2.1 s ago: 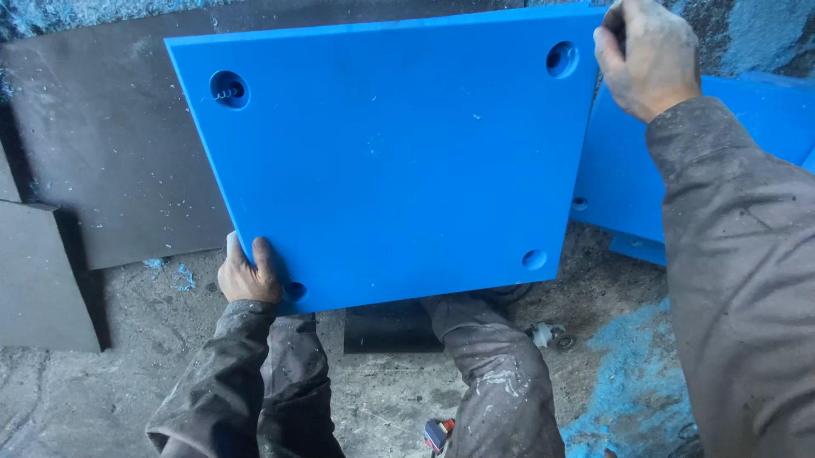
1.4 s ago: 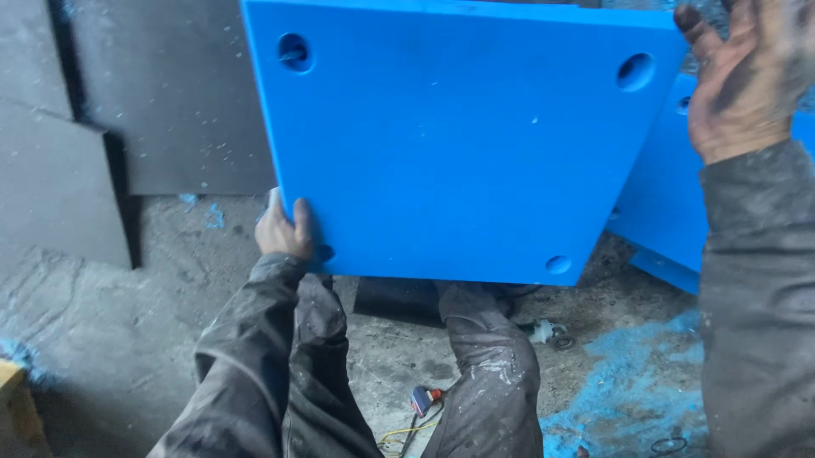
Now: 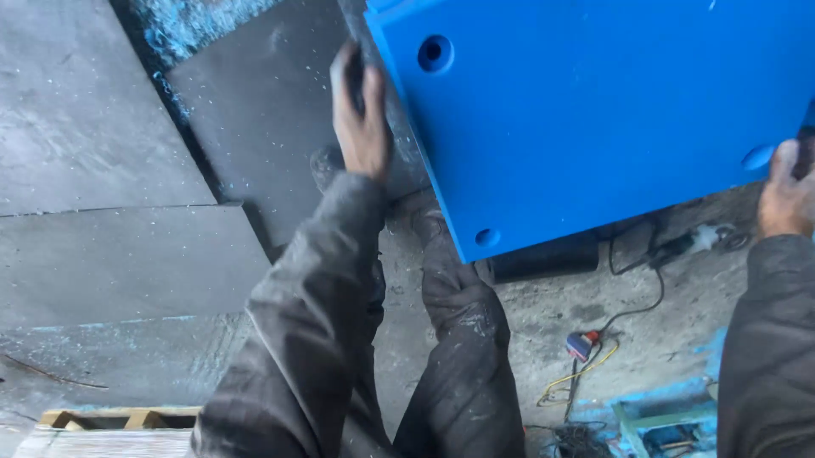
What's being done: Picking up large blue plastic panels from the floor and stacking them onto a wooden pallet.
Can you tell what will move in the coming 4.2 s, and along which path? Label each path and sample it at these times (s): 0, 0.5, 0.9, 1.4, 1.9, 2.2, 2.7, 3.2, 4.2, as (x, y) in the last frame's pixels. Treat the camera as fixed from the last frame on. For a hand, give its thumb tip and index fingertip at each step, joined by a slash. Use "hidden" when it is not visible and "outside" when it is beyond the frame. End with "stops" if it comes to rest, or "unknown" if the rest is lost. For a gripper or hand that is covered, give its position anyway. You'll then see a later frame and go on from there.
blue plastic panels with corner holes: (605, 89) (604, 102) (603, 99) (577, 112) (498, 170) (505, 176) (485, 166) (473, 165) (447, 177)
left hand: (373, 72)/(352, 43) (363, 0)/(372, 1) outside outside/(381, 0) (334, 145)/(344, 155) (336, 151)/(342, 168) (331, 154)/(336, 161) (306, 150)/(303, 143) (304, 160)/(317, 164)
right hand: (771, 169)/(792, 155) (765, 150)/(755, 142) (768, 143)/(757, 134) (722, 187)/(700, 187) (613, 248)/(597, 251) (647, 214)/(611, 200) (622, 295)/(577, 274) (613, 297)/(579, 263) (804, 156)/outside

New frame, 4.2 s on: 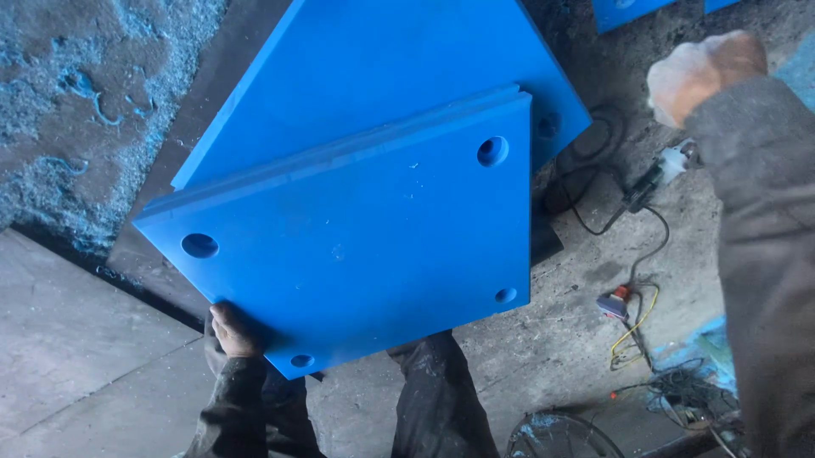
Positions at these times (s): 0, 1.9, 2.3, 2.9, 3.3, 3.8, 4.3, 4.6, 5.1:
blue plastic panels with corner holes: (363, 244) hidden outside hidden hidden hidden hidden hidden hidden

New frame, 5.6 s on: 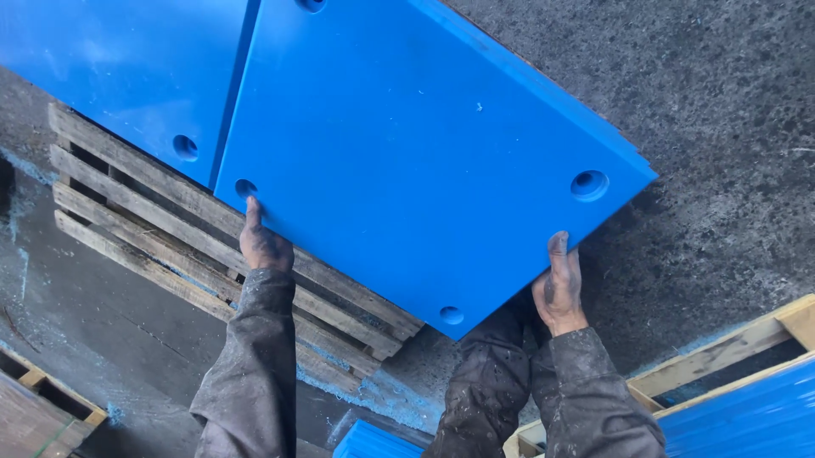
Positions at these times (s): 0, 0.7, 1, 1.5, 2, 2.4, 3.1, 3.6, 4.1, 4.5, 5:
blue plastic panels with corner holes: (414, 150) (366, 147) (316, 179) (297, 222) (316, 234) (322, 220) (317, 230) (317, 230) (317, 230) hidden hidden
left hand: (248, 202)/(265, 194) (288, 225)/(313, 206) (306, 231)/(326, 214) (304, 239)/(319, 210) (294, 241)/(309, 215) (309, 242)/(323, 206) (410, 293)/(406, 288) outside/(516, 455) outside outside outside
right hand: (565, 238)/(557, 214) (623, 169)/(676, 135) (514, 100)/(523, 65) (521, 46)/(541, 35) (528, 13)/(548, 17) (524, 32)/(539, 21) (546, 134)/(529, 83) (579, 324)/(574, 284) outside/(356, 440) outside outside

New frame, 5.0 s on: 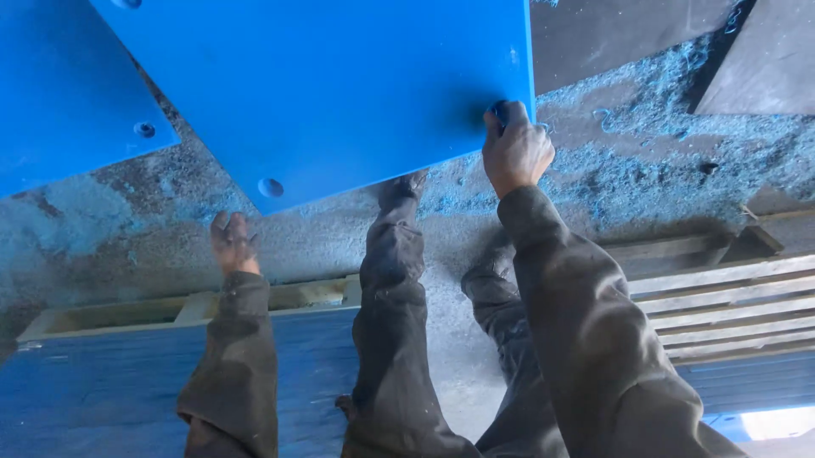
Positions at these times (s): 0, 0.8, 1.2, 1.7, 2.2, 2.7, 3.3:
blue plastic panels with corner holes: (337, 57) (341, 75) (381, 60) (395, 59) (395, 61) (373, 70) (353, 126)
left hand: (241, 220)/(229, 215) (212, 146)/(218, 144) (220, 146)/(223, 145) (144, 13)/(127, 15) (125, 34)/(113, 26) (139, 89)/(135, 72) (195, 145)/(198, 142)
right hand: (494, 115)/(506, 115) (530, 96)/(541, 84) (506, 95)/(523, 94) (512, 113)/(527, 106) (518, 110)/(533, 110) (510, 100)/(521, 99) (490, 204)/(502, 197)

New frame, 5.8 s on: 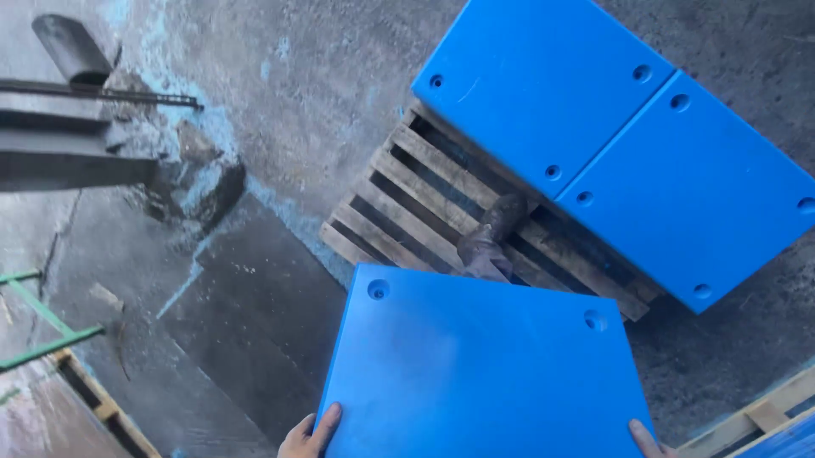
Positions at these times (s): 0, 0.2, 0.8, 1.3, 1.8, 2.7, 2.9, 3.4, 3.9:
blue plastic panels with corner holes: (481, 388) (461, 351) (488, 151) (533, 64) (529, 57) (567, 57) (562, 54) (546, 52) (517, 55)
left hand: (339, 399)/(337, 414) (332, 319)/(327, 338) (414, 48)/(388, 71) outside/(428, 11) outside/(410, 17) outside outside outside/(429, 20) outside/(436, 20)

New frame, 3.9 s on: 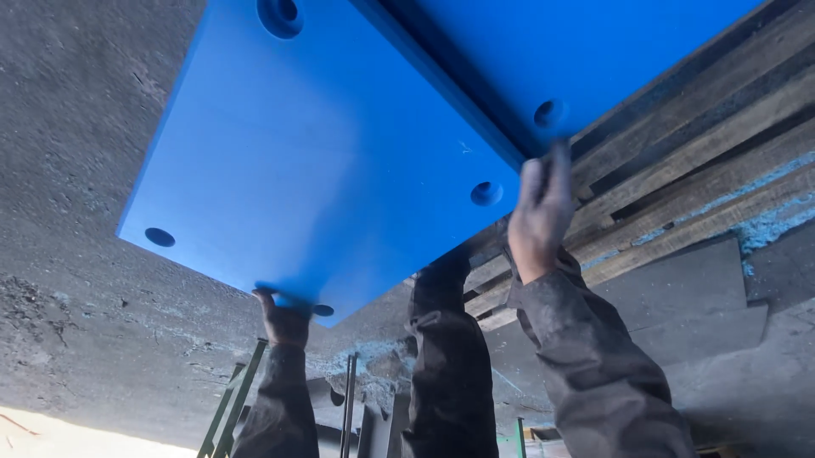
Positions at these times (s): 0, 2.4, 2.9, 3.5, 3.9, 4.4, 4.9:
blue plastic panels with corner holes: (312, 172) outside hidden hidden hidden hidden hidden
left hand: (253, 291)/(279, 271) outside outside outside outside outside outside
right hand: (536, 168)/(549, 149) outside/(814, 453) outside outside outside outside outside

